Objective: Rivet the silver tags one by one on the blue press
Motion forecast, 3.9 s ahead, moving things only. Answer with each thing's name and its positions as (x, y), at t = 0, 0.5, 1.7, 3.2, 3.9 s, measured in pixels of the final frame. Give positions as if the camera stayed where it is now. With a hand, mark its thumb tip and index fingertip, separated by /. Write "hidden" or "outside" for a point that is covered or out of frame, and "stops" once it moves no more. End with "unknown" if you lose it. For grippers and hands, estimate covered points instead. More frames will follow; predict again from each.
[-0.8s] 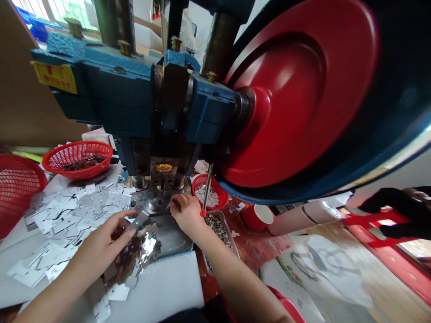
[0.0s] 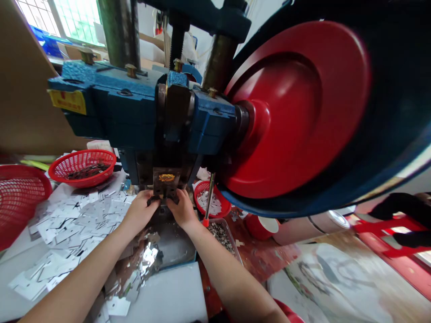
silver tag: hidden hidden (137, 231) (160, 203) (164, 204)
left hand: (158, 199)/(160, 195) (139, 210)/(139, 208) (132, 231)/(134, 228) (156, 199)/(156, 198) (152, 197)/(154, 192)
right hand: (168, 200)/(167, 192) (186, 213)/(181, 210) (163, 202)/(161, 199) (175, 208)/(162, 202) (182, 206)/(175, 200)

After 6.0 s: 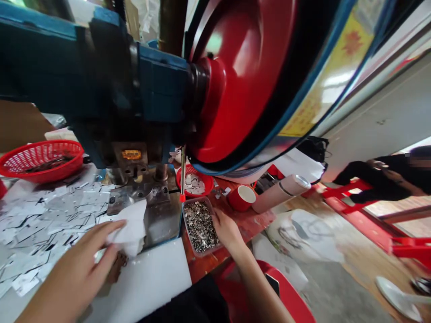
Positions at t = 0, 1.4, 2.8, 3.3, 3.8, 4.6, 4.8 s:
clear plastic tub of rivets: (201, 226) (216, 232) (213, 226) stops
white tissue: (129, 228) (170, 207) (163, 250) (163, 250) (159, 246) stops
left hand: (114, 244)/(120, 225) (160, 218)/(169, 210) (146, 252)/(155, 244) (146, 251)/(155, 242) (143, 249)/(148, 239) (142, 249)/(151, 241) (141, 249)/(152, 241)
right hand: (215, 214)/(212, 207) (230, 223)/(225, 218) (187, 219)/(187, 220) (190, 265)/(188, 259) (201, 282)/(196, 276) (152, 193)/(149, 193) (150, 194)/(144, 193)

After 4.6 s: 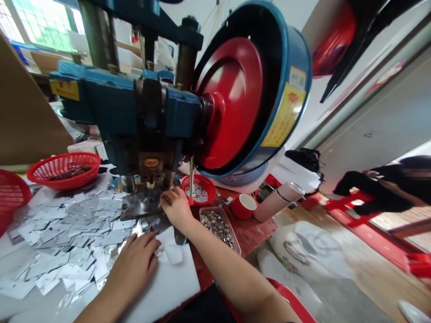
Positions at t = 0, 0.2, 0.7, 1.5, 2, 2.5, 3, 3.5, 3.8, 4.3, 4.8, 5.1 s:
white tissue: (170, 249) (170, 246) (168, 246) (173, 235) (161, 255) (160, 263) (158, 280) outside outside outside hidden hidden
handful of small rivets: hidden hidden hidden hidden hidden hidden (139, 248) (141, 234) (141, 229) (150, 215) stops
silver tag: hidden hidden hidden hidden hidden hidden hidden hidden hidden (113, 232) (149, 191) (151, 192)
left hand: (152, 253)/(161, 246) (152, 253)/(161, 246) (151, 253)/(160, 246) (158, 237)/(163, 236) (143, 259)/(154, 252) (142, 266)/(155, 259) (138, 295)/(141, 298) outside (69, 253)/(74, 247) (103, 230)/(107, 234) (145, 192)/(149, 192) (145, 192)/(151, 189)
right hand: (163, 199)/(159, 199) (160, 200)/(155, 199) (213, 210)/(210, 209) (199, 220)/(199, 218) (195, 220)/(198, 223) (145, 229)/(151, 229) (143, 230)/(145, 229) (149, 218)/(146, 218) (158, 216)/(152, 218) (153, 193)/(151, 192) (156, 190)/(154, 190) (157, 192)/(154, 187)

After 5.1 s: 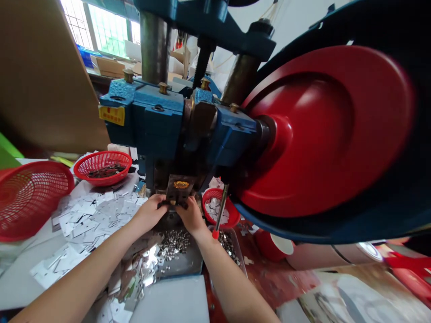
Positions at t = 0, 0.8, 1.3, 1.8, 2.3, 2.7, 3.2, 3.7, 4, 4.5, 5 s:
silver tag: hidden hidden hidden (139, 226) (140, 222) (140, 223) (161, 226) (171, 207) stops
left hand: (166, 205)/(171, 201) (158, 241)/(159, 237) (151, 237)/(153, 237) (141, 227)/(146, 220) (142, 223)/(141, 214) (137, 223)/(141, 216) (159, 231)/(163, 224) (166, 203)/(168, 203) (166, 204)/(167, 203) (166, 204)/(168, 202) (165, 202)/(169, 200)
right hand: (177, 206)/(175, 200) (182, 206)/(180, 209) (168, 218)/(169, 209) (177, 216)/(172, 209) (177, 206)/(176, 209) (173, 217)/(169, 211) (165, 231)/(161, 232) (183, 214)/(172, 208) (180, 214)/(172, 208) (182, 212)/(173, 206) (183, 211)/(174, 207)

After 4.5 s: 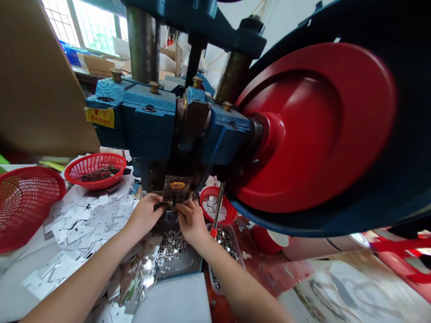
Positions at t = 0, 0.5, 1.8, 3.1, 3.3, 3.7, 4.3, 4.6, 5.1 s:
silver tag: hidden hidden (140, 248) (155, 242) (157, 242) (169, 209) (172, 209) (169, 209) (169, 209)
left hand: (163, 205)/(166, 202) (163, 203)/(166, 201) (133, 253)/(131, 255) (153, 241)/(153, 235) (156, 235)/(158, 234) (167, 208)/(168, 203) (165, 209)/(165, 203) (156, 250)/(156, 243) (154, 250)/(151, 252)
right hand: (181, 212)/(171, 206) (181, 211)/(172, 208) (211, 208)/(208, 206) (168, 223)/(162, 222) (165, 230)/(161, 224) (175, 207)/(172, 204) (181, 209)/(178, 206) (193, 229)/(187, 227) (185, 227)/(181, 228)

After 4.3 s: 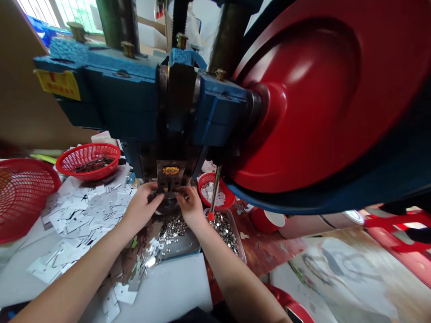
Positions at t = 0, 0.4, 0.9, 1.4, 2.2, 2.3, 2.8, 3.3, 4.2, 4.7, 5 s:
silver tag: hidden hidden hidden (147, 235) (159, 196) (160, 197) (168, 195) stops
left hand: (161, 196)/(162, 190) (156, 234)/(155, 228) (153, 234)/(151, 236) (144, 236)/(153, 232) (156, 197)/(157, 193) (156, 196)/(156, 194) (161, 192)/(161, 191) (161, 193)/(161, 191) (164, 193)/(167, 190) stops
right hand: (178, 195)/(176, 192) (191, 214)/(185, 212) (184, 212)/(179, 213) unknown

